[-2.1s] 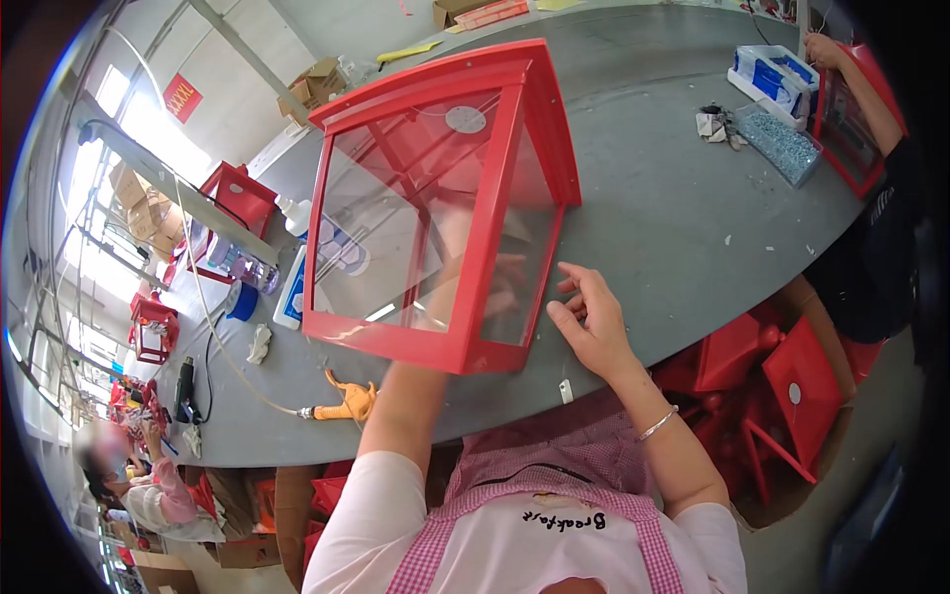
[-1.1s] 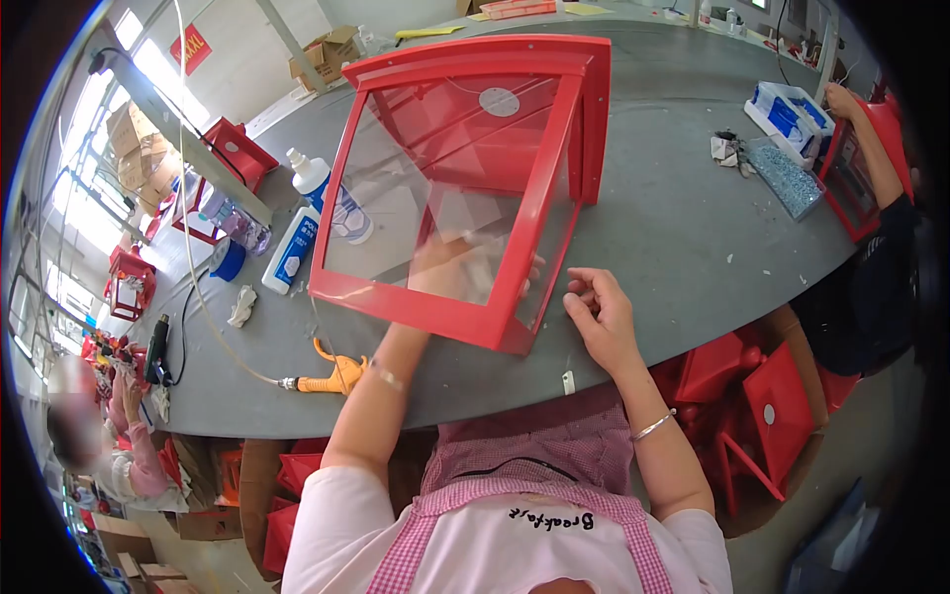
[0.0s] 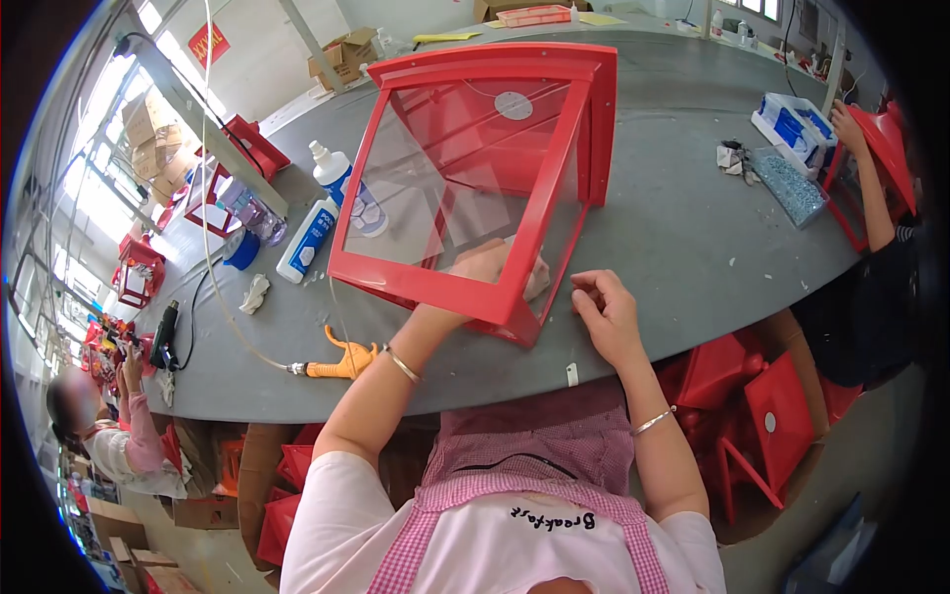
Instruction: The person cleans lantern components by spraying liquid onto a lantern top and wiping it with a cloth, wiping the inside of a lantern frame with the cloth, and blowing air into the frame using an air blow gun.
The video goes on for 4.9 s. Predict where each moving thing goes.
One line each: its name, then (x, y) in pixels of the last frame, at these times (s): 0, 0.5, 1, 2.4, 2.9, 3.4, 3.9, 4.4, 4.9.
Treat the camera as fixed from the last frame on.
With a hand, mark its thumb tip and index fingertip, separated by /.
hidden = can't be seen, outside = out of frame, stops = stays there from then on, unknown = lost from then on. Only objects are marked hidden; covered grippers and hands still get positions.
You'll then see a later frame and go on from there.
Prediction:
red lantern frame with clear panes: (478, 190) (479, 190) (478, 189) (503, 160) (592, 209) (590, 211) (584, 215) (585, 210) (588, 208)
crumpled off-white wiping cloth: (531, 272) (517, 199) hidden (519, 277) (513, 247) (517, 260) (521, 273) (593, 273) (665, 275)
left hand: (531, 283)/(534, 273) (533, 230)/(532, 224) (493, 288)/(492, 278) (497, 322)/(508, 306) (510, 271)/(508, 259) (650, 256)/(658, 249) (501, 293)/(515, 284) (558, 291)/(567, 290) (637, 271)/(648, 259)
right hand: (578, 293)/(577, 282) (577, 293)/(575, 282) (579, 289)/(576, 280) (525, 18)/(539, 11) (736, 223)/(743, 219) (729, 226)/(734, 220) stops

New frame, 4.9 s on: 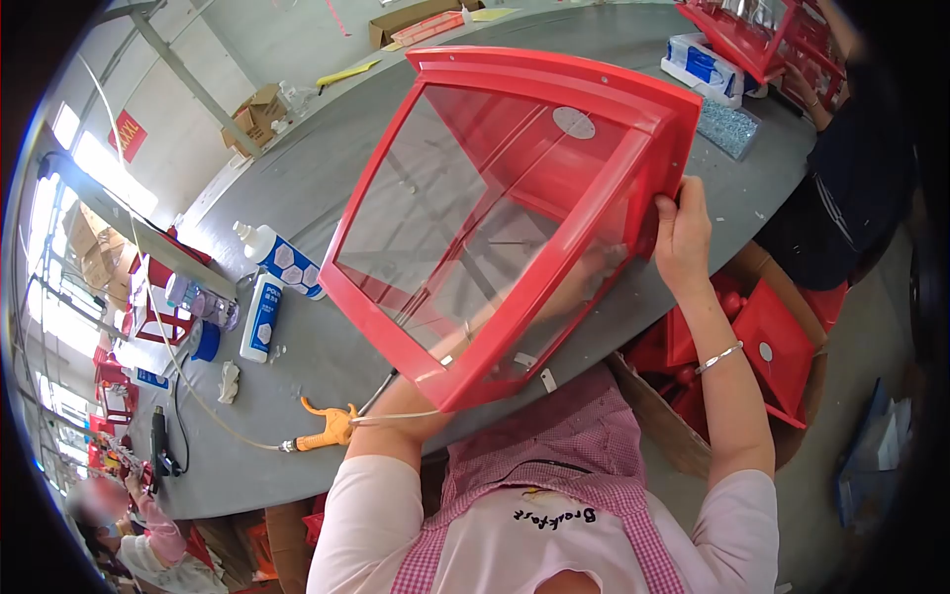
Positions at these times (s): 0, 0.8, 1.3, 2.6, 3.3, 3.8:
red lantern frame with clear panes: (512, 215) (515, 220) (514, 219) (480, 219) (533, 233) (539, 244)
crumpled off-white wiping cloth: (612, 255) (532, 337) hidden hidden (470, 279) hidden
left hand: (582, 261)/(590, 245) (512, 333)/(528, 325) (570, 287)/(593, 280) (511, 389)/(522, 364) (465, 305)/(467, 296) (564, 244)/(571, 227)
right hand: (662, 189)/(666, 180) (664, 189)/(669, 181) (659, 193)/(666, 184) (462, 59)/(489, 39) (697, 208)/(701, 200) (698, 207)/(700, 198)

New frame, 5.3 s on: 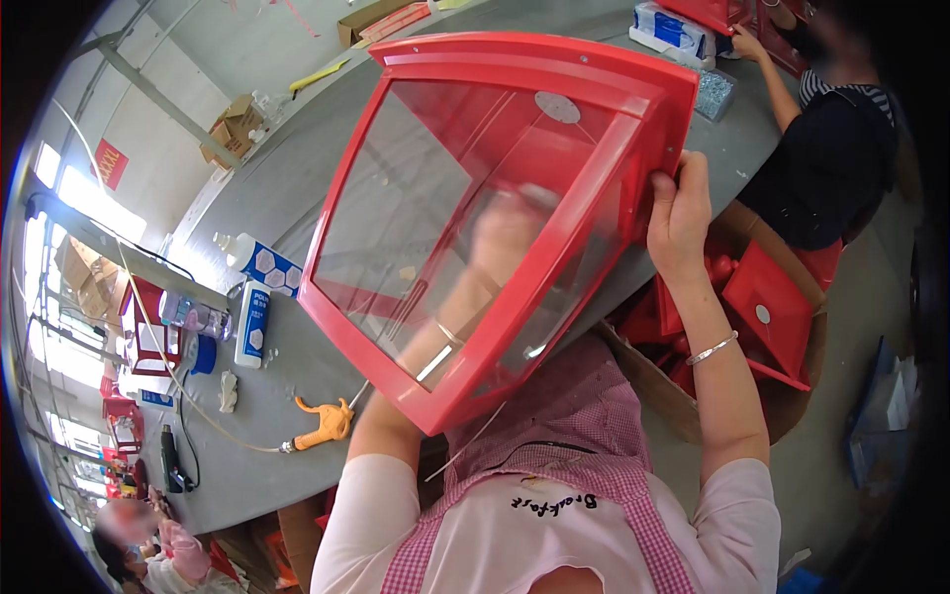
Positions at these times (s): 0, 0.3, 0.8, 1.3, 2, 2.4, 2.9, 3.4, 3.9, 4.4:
red lantern frame with clear panes: (497, 215) (498, 216) (506, 221) (485, 236) (442, 214) (462, 205) (494, 209) (494, 218) (475, 216) (474, 215)
crumpled off-white wiping cloth: (534, 199) (500, 194) (593, 270) (524, 360) (443, 314) (408, 293) (489, 271) (582, 246) (425, 281) hidden
left hand: (531, 212)/(542, 204) (513, 204)/(519, 195) (566, 298)/(583, 273) (507, 385)/(516, 370) (480, 366)/(483, 355) (409, 307)/(403, 302) (453, 186)/(461, 179) (573, 268)/(584, 249) (433, 310)/(429, 297) (508, 245)/(522, 237)
right hand: (654, 167)/(662, 158) (662, 166)/(665, 156) (651, 179)/(666, 159) (546, 19)/outside (426, 33)/(435, 3) (544, 94)/(582, 79) (622, 171)/(645, 163) (628, 171)/(652, 160) (624, 162)/(631, 150) (627, 162)/(637, 153)

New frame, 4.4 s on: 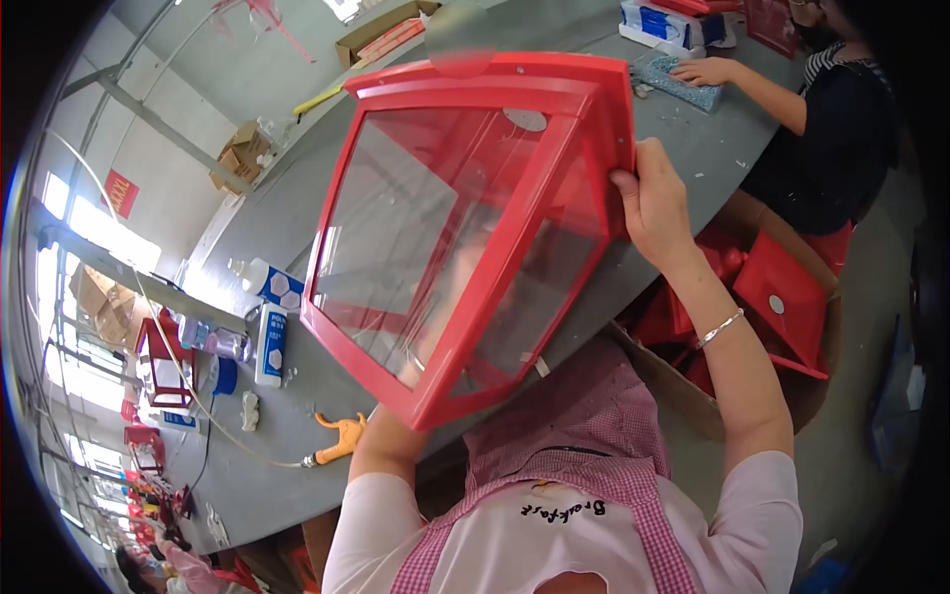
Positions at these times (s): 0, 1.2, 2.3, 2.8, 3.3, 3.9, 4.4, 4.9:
red lantern frame with clear panes: (472, 230) (466, 227) (461, 217) (431, 237) (417, 227) (475, 233) stops
crumpled off-white wiping cloth: hidden (570, 226) hidden hidden (411, 317) (509, 211) (503, 213) (496, 215)
left hand: (511, 256)/(525, 248) (551, 259)/(560, 235) (497, 394)/(517, 371) (503, 394)/(507, 377) (412, 337)/(415, 322) (506, 218)/(505, 207) (512, 361)/(526, 342) (522, 309)/(532, 299)
right hand: (616, 166)/(627, 155) (618, 171)/(631, 157) (600, 18)/outside (374, 91)/(401, 61) (513, 104)/(544, 96) (619, 160)/(627, 155) (614, 164)/(626, 159) (612, 163)/(626, 157)

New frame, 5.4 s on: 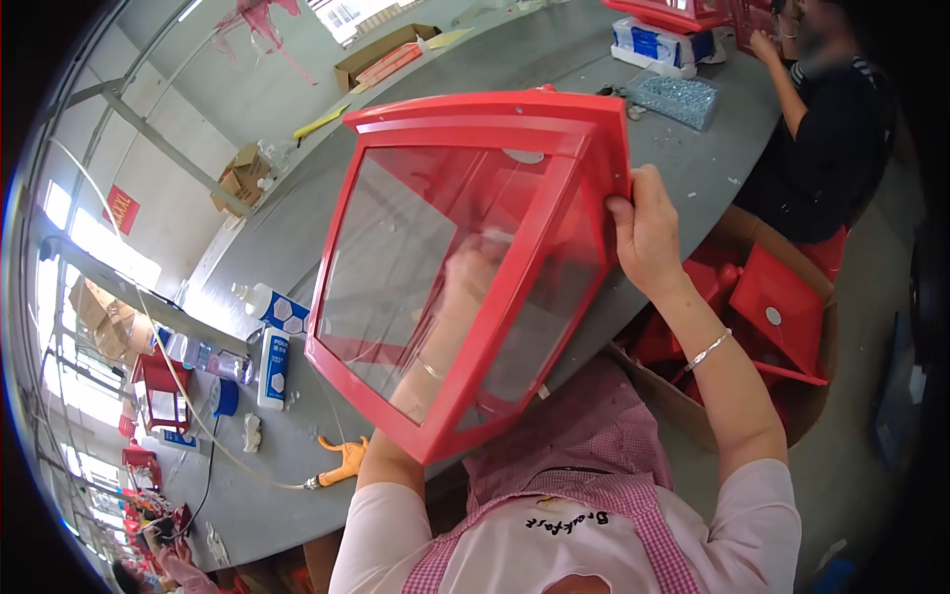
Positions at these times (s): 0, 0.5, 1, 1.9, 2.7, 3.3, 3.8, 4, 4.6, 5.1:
red lantern frame with clear panes: (468, 264) (468, 261) (465, 269) (439, 270) (478, 224) (469, 224) (476, 215) (476, 212) (472, 214) (469, 220)
crumpled off-white wiping cloth: (487, 245) (547, 340) (568, 312) (306, 406) (299, 424) stops
orange air blow gun: (347, 460) (347, 460) (347, 460) (347, 460) (363, 466) (416, 394) (360, 338) (341, 360) (377, 413) (365, 347)
left hand: (516, 276)/(532, 259) (535, 364)/(549, 341) (553, 332)/(563, 313) (290, 427)/(280, 410) (349, 479)/(343, 457) (395, 427)/(383, 417) (360, 364)/(344, 364) (348, 378)/(333, 382) (366, 434)/(354, 430) (352, 376)/(337, 364)
right hand: (607, 193)/(621, 185) (607, 196)/(625, 188) (614, 195)/(624, 185) (490, 79)/(499, 56) (492, 56)/(519, 43) (476, 63)/(500, 47) (485, 58)/(511, 42) (487, 56)/(515, 42) (486, 57)/(514, 43) (472, 63)/(498, 46)

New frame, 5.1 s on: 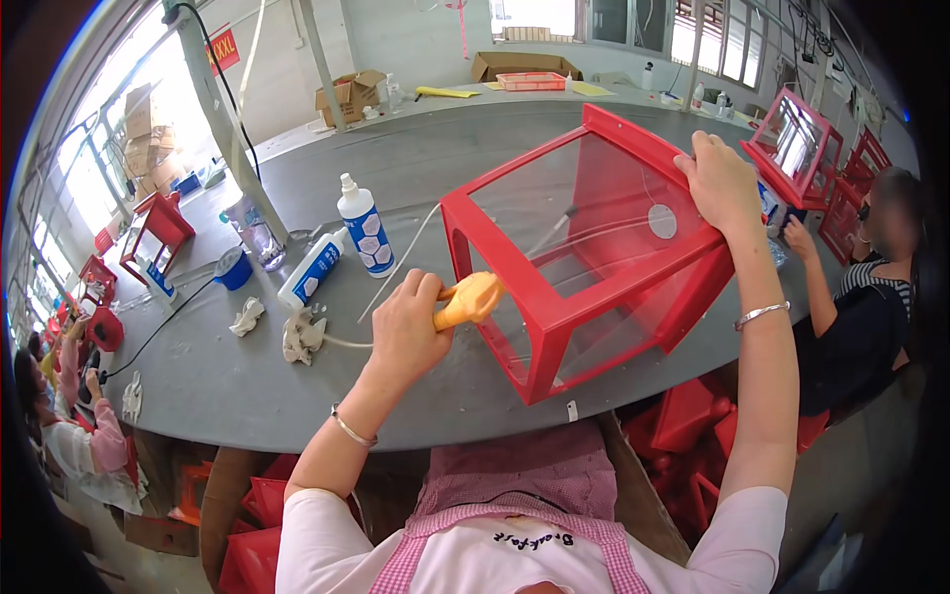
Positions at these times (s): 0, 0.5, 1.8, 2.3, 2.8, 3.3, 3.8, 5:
red lantern frame with clear panes: (591, 252) (581, 248) (511, 187) (431, 111) (418, 132) stops
orange air blow gun: (469, 300) (387, 368) (373, 388) (374, 390) (375, 383) stops
red pyramid lantern top: (275, 566) (275, 566) (275, 566) (275, 566) (275, 566) (275, 566) (280, 570) (224, 543)
left hand: (444, 318)/(440, 299) (358, 386)/(361, 358) (346, 384)/(331, 361) (351, 380)/(332, 355) (347, 379)/(328, 353) (283, 421)/(270, 410) (325, 567)/(322, 567) (198, 543)/(183, 533)
right hand: (681, 153)/(701, 154) (668, 150)/(687, 148) (530, 156)/(544, 137) (447, 106)/(441, 97) (437, 182)/(440, 187) (363, 282)/(356, 277) (354, 391)/(338, 389) (374, 433)/(362, 429)

